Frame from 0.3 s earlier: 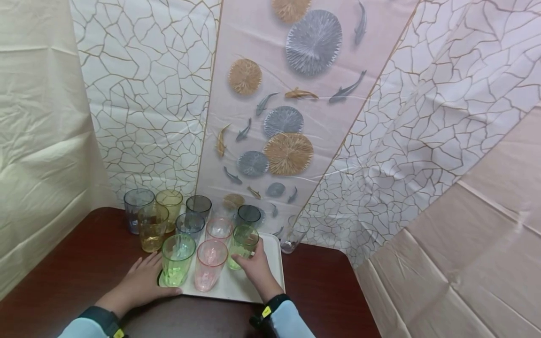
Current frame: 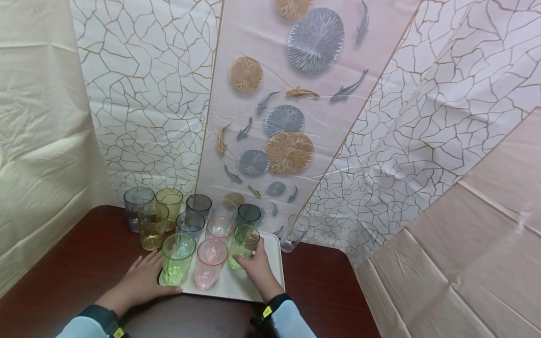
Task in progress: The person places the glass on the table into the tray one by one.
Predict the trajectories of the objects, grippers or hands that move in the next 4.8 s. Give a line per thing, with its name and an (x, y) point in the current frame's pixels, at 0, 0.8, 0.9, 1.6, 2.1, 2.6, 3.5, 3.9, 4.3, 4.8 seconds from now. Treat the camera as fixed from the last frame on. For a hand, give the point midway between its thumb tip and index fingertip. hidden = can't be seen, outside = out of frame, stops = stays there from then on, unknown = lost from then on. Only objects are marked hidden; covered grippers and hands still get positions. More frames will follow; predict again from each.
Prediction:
clear glass: (292, 235) (292, 235) (292, 235) (294, 235) (294, 244) (268, 264) (243, 274) stops
right hand: (248, 242) (306, 240) (309, 236) (301, 227) (304, 235) (275, 255) (249, 263) (248, 263) (249, 264) (266, 283)

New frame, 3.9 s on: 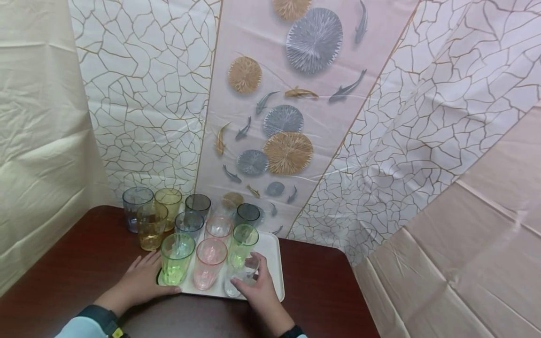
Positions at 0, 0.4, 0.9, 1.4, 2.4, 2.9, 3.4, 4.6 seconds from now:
amber glass: (152, 227) (152, 227) (152, 227) (151, 227) (153, 280) (225, 312) (229, 315) (279, 234)
left hand: (179, 269) (180, 269) (147, 242) (154, 225) (154, 281) (220, 312) (225, 315) (163, 294)
right hand: (247, 263) (248, 264) (265, 282) (266, 296) (255, 302) (237, 306) (233, 310) (285, 228)

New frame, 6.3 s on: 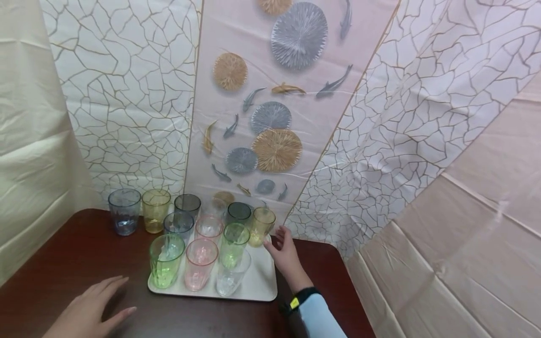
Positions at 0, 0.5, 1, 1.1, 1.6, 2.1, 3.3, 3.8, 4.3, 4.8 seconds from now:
blue-gray glass: (125, 211) (125, 211) (125, 211) (125, 211) (126, 212) (110, 240) (217, 318) (240, 315) (279, 264) (265, 241)
left hand: (142, 291) (144, 292) (122, 231) (122, 215) (129, 202) (117, 231) (220, 317) (198, 314) (178, 308) (173, 306)
right hand: (277, 231) (265, 286) (260, 299) (258, 301) (259, 304) (260, 305) (227, 314) (245, 310) (284, 257) (273, 233)

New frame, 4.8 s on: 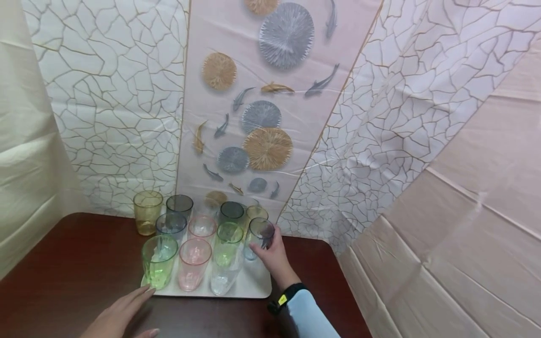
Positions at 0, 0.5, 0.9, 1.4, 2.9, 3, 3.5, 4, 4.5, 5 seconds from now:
amber glass: (147, 212) (147, 212) (147, 212) (147, 212) (148, 212) (146, 212) (115, 233) (114, 290) (195, 317) (210, 321)
left hand: (167, 306) (164, 306) (163, 306) (161, 302) (150, 204) (148, 204) (114, 225) (117, 283) (191, 315) (208, 319)
right hand: (266, 231) (262, 236) (263, 237) (266, 263) (248, 313) (249, 312) (252, 309) (244, 310) (225, 314) (222, 314)

